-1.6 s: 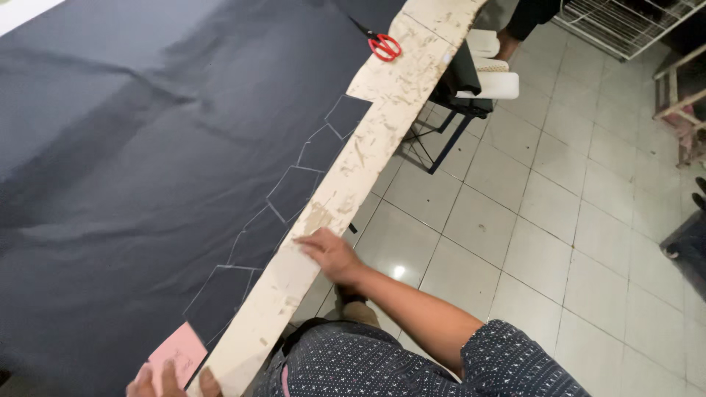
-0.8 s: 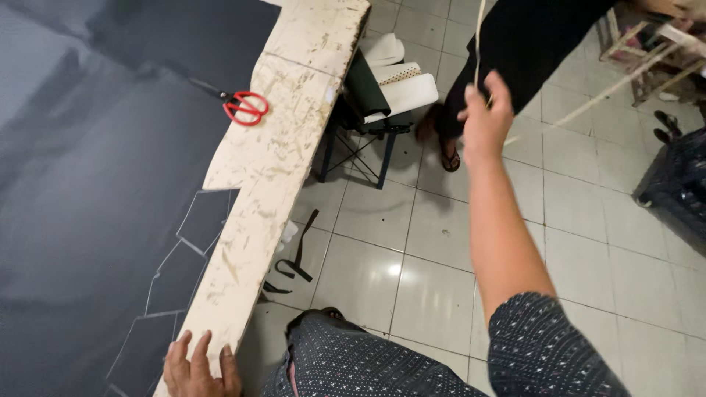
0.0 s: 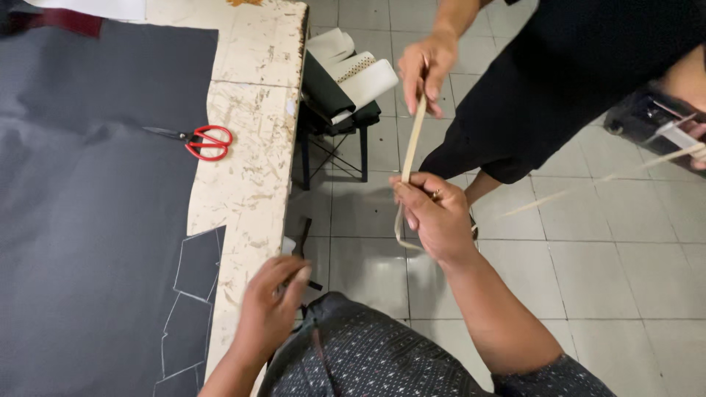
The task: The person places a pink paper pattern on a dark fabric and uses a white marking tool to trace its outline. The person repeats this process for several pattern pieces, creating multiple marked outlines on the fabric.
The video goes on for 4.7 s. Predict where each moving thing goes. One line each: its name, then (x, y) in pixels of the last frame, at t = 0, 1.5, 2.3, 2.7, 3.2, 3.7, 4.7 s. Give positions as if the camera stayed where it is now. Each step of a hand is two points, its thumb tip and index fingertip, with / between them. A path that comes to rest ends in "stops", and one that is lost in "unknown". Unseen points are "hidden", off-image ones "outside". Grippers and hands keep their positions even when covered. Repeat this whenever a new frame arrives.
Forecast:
long beige strip: (405, 182) (467, 270) (456, 285) (460, 296) (473, 294) (592, 329) hidden
thin white marking tool: (434, 195) (525, 285) hidden hidden hidden hidden hidden
left hand: (303, 273)/(306, 265) (386, 289)/(395, 301) (390, 300)/(402, 301) (395, 318)/(402, 322) (401, 325)/(412, 324) (315, 277)/(322, 270) outside
right hand: (404, 188)/(393, 182) (486, 266)/(489, 252) (481, 279)/(486, 278) (490, 283)/(485, 284) (500, 284)/(499, 286) (560, 329)/(604, 344) (261, 343)/(249, 344)

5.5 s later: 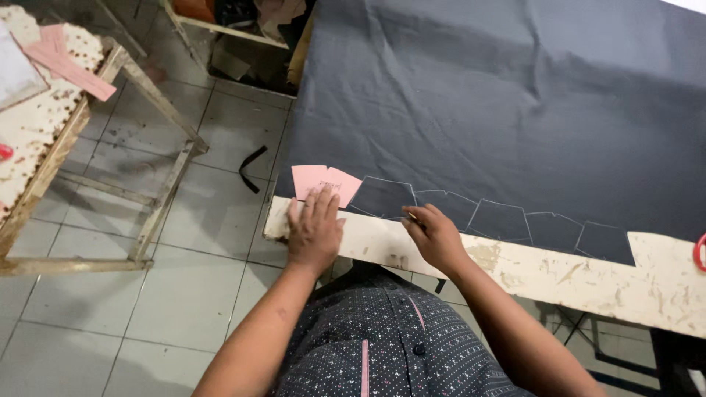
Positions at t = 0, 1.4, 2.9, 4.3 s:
thin white marking tool: (410, 216) (318, 178) (336, 161) (380, 182)
left hand: (342, 218)/(334, 193) (363, 224)/(348, 191) (365, 225)/(353, 191) (355, 212)/(353, 195)
right hand: (405, 222)/(405, 211) (312, 176)/(314, 173) (335, 158)/(336, 154) (383, 182)/(386, 178)

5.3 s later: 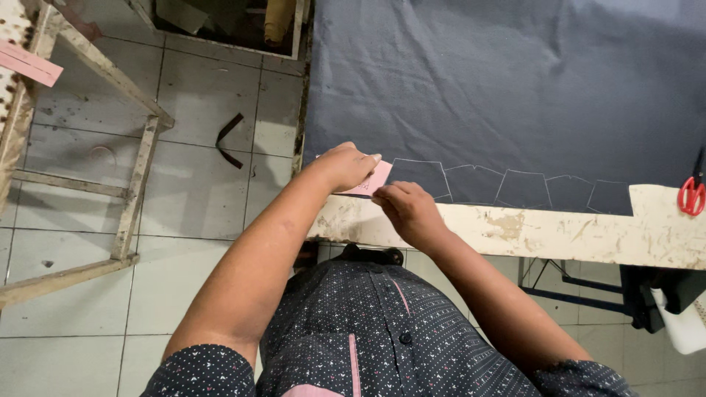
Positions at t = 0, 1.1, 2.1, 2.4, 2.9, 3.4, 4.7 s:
pink paper pattern: (364, 179) (333, 169) (414, 152) (358, 130) (340, 133) (344, 136) (349, 137)
left hand: (376, 156)/(369, 174) (333, 196)/(333, 176) (288, 165)/(276, 148) (299, 167)/(287, 143) (308, 145)/(296, 113) (314, 147)/(294, 124) (306, 161)/(293, 139)
right hand: (376, 201)/(379, 196) (353, 191)/(369, 161) (435, 160)/(446, 156) (385, 131)/(395, 126) (372, 139)/(383, 118) (371, 150)/(385, 128) (385, 135)/(391, 133)

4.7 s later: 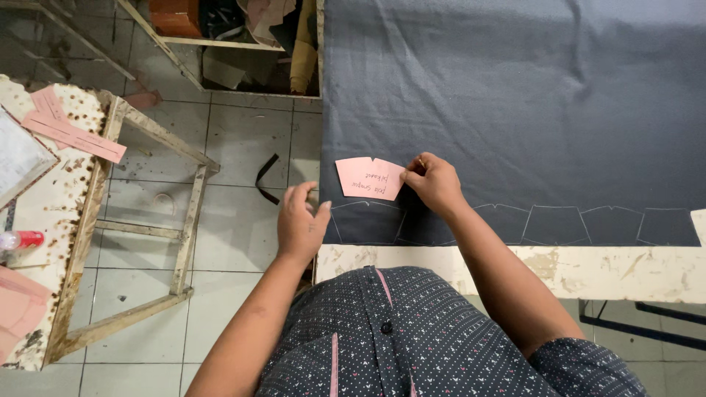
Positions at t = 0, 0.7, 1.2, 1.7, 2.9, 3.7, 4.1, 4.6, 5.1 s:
left hand: (328, 206)/(315, 185) (344, 193)/(333, 164) (343, 193)/(332, 163) (344, 191)/(328, 167) (343, 191)/(332, 164) (341, 190)/(330, 164) (341, 190)/(331, 165) (340, 191)/(330, 166) (339, 191)/(313, 167)
right hand: (404, 173)/(411, 170) (405, 179)/(412, 171) (403, 179)/(408, 170) (404, 180)/(410, 173) (411, 178)/(412, 170) (394, 199)/(407, 169) stops

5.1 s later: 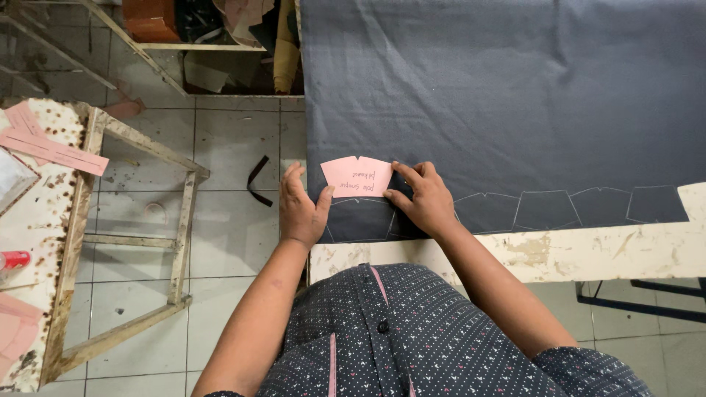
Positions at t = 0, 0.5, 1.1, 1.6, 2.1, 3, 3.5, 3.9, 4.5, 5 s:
left hand: (330, 189)/(302, 167) (331, 188)/(320, 168) (334, 193)/(342, 182) (343, 192)/(345, 180) (342, 193)/(344, 181) (368, 211)/(373, 187) (363, 212)/(370, 187) (388, 228)/(378, 191) (395, 230)/(385, 195) (395, 229)/(390, 196)
right hand: (386, 194)/(396, 163) (385, 193)/(395, 163) (385, 193)/(395, 163) (394, 218)/(393, 191) (388, 217)/(385, 191) (396, 217)/(394, 191) (431, 198)/(436, 183) (429, 185)/(430, 175) (339, 184)/(344, 182) (333, 180)/(341, 178)

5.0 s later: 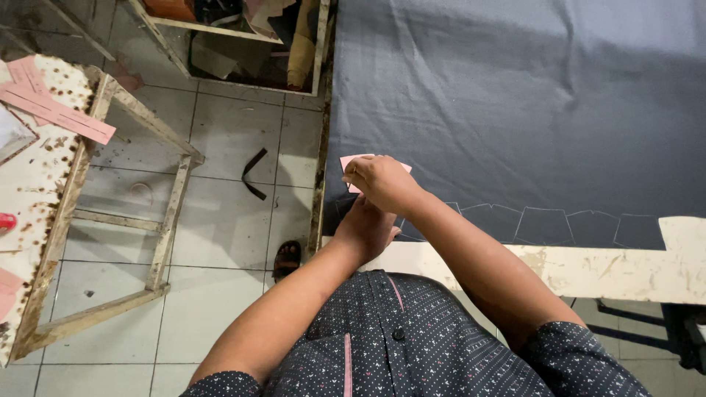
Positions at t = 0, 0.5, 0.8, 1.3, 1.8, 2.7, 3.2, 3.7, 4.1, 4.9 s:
pink paper pattern: (368, 170) (357, 176) (360, 175) (370, 175) (369, 174) (370, 174) (371, 175) (372, 173) (360, 180) (427, 183)
thin white marking tool: (352, 179) (346, 150) (355, 150) (381, 157) (384, 153) (415, 170) (403, 197) (415, 184) (424, 175) (473, 192)
left hand: (397, 232)/(396, 198) (399, 234)/(393, 194) (396, 232)/(391, 192) (394, 232)/(391, 193) (392, 233)/(389, 195) (390, 176)/(381, 182) (385, 157)/(382, 179) (376, 151)/(384, 177) (359, 194)/(357, 152) (384, 200)/(385, 183)
right hand: (344, 176)/(351, 176) (337, 149)/(342, 147) (350, 151)/(352, 148) (382, 155)/(384, 152) (385, 154)/(386, 149) (413, 173)/(414, 168) (403, 200)/(404, 196) (360, 200)/(357, 191) (422, 177)/(418, 174) (450, 195)/(457, 190)

